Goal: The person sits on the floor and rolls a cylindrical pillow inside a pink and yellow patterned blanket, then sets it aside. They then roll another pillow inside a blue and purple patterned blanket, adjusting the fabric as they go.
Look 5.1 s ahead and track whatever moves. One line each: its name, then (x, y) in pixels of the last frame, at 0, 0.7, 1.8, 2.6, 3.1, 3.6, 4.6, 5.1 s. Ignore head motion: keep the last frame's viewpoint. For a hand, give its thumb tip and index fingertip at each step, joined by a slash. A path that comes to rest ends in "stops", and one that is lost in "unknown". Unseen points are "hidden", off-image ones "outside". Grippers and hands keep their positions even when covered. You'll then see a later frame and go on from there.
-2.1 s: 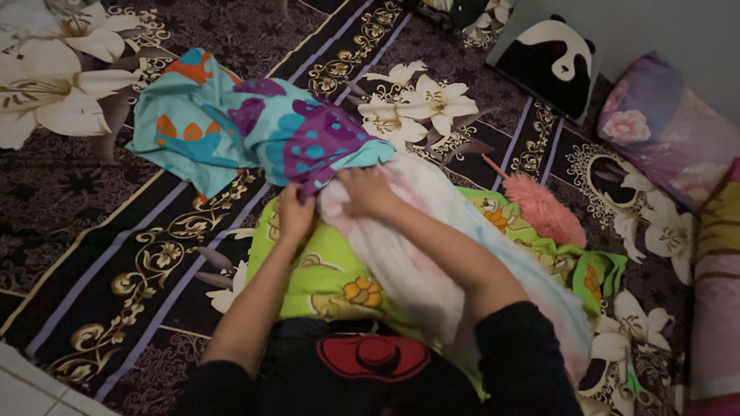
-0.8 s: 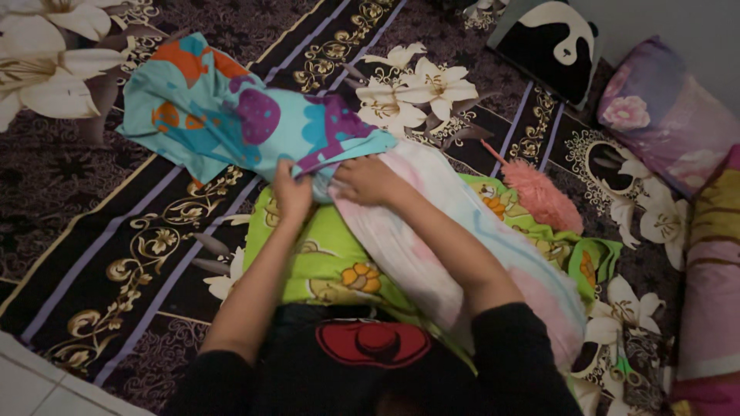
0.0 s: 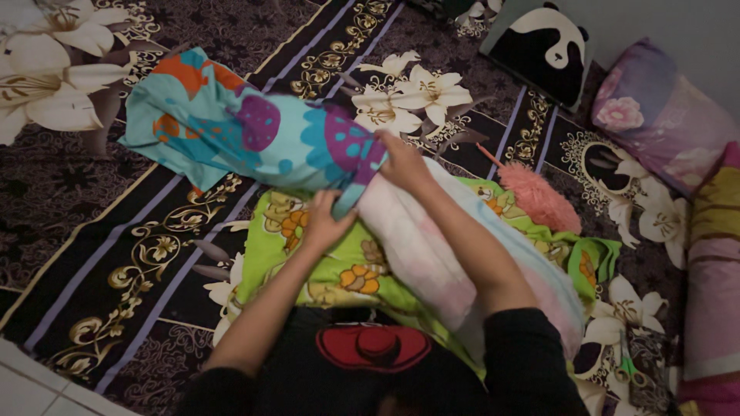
blue and purple patterned pillow cover: (254, 129) (278, 55) (229, 143) (218, 178) (215, 182) (298, 98) (305, 125) (323, 126)
pink and white cylindrical pillow: (445, 243) (428, 208) (418, 223) (403, 235) (397, 233) (418, 270) (412, 248) (411, 261)
left hand: (354, 211)/(340, 194) (308, 159)/(300, 149) (285, 178)/(275, 169) (258, 195)/(264, 200) (263, 210)/(247, 215) (339, 170)/(309, 148) (304, 175)/(301, 177) (321, 178)/(313, 169)
right hand: (374, 155)/(375, 132) (446, 70)/(440, 60) (307, 230)/(298, 179) (306, 202)/(297, 187) (305, 160)/(298, 143) (390, 170)/(397, 171) (384, 151)/(383, 146) (406, 153)/(406, 150)

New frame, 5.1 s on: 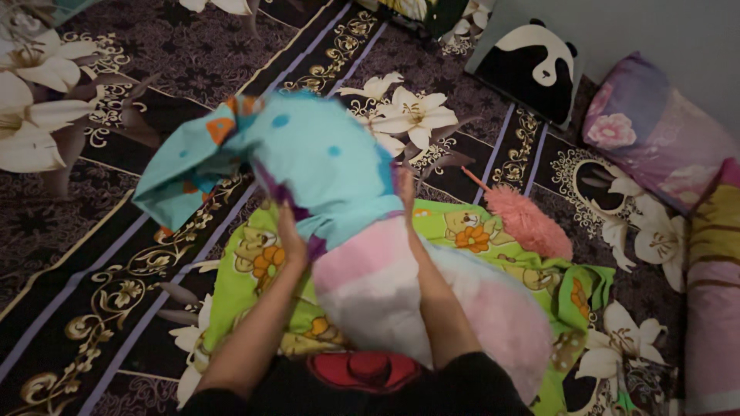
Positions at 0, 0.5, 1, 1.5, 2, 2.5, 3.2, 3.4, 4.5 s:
blue and purple patterned pillow cover: (295, 156) (314, 160) (288, 178) (276, 177) (281, 173) (277, 169) (282, 174) (282, 175) (282, 185)
pink and white cylindrical pillow: (387, 295) (394, 300) (392, 295) (386, 300) (389, 311) (390, 303) (387, 286) (387, 287) (390, 294)
left hand: (292, 210)/(286, 199) (347, 224)/(325, 217) (289, 241)/(283, 247) (297, 192)/(292, 191) (310, 202)/(309, 200) (334, 215)/(330, 211) (278, 219)/(278, 218) (275, 224)/(275, 225) (248, 203)/(247, 219)
right hand: (382, 181)/(382, 178) (390, 188)/(389, 184) (383, 180)/(384, 173) (352, 187)/(350, 179) (378, 182)/(379, 186) (376, 181)/(377, 185) (374, 190)/(367, 184) (381, 186)/(371, 185) (386, 156)/(383, 145)

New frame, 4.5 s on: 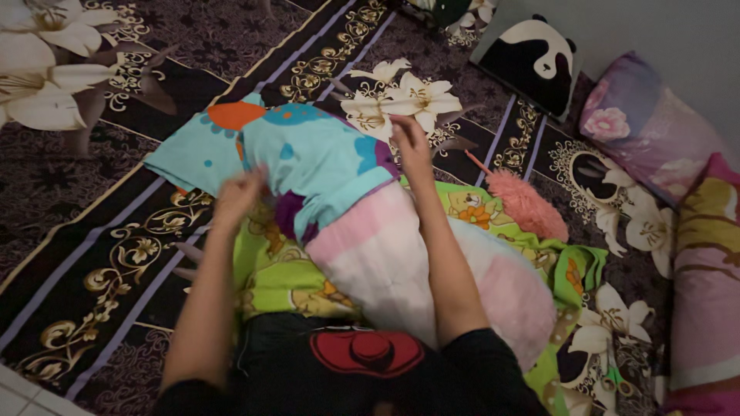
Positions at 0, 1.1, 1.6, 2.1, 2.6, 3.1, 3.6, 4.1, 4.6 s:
blue and purple patterned pillow cover: (295, 156) (302, 145) (308, 152) (312, 152) (307, 160) (298, 160) (288, 155) (311, 149) (288, 166)
pink and white cylindrical pillow: (395, 263) (396, 277) (396, 272) (400, 267) (405, 272) (397, 270) (394, 272) (398, 281) (393, 269)
left hand: (262, 170)/(259, 189) (354, 165)/(344, 170) (278, 164)/(278, 168) (306, 190)/(299, 186) (325, 215)/(332, 216) (295, 189)/(263, 174) (327, 183)/(325, 166) (354, 191)/(346, 186) (332, 209)/(321, 195)
right hand: (396, 130)/(393, 121) (389, 162)/(391, 165) (386, 150)/(384, 154) (400, 154)/(396, 161) (411, 157)/(407, 160) (377, 164)/(372, 141) (375, 174)/(378, 172) (398, 178)/(399, 180) (385, 152)/(385, 138)

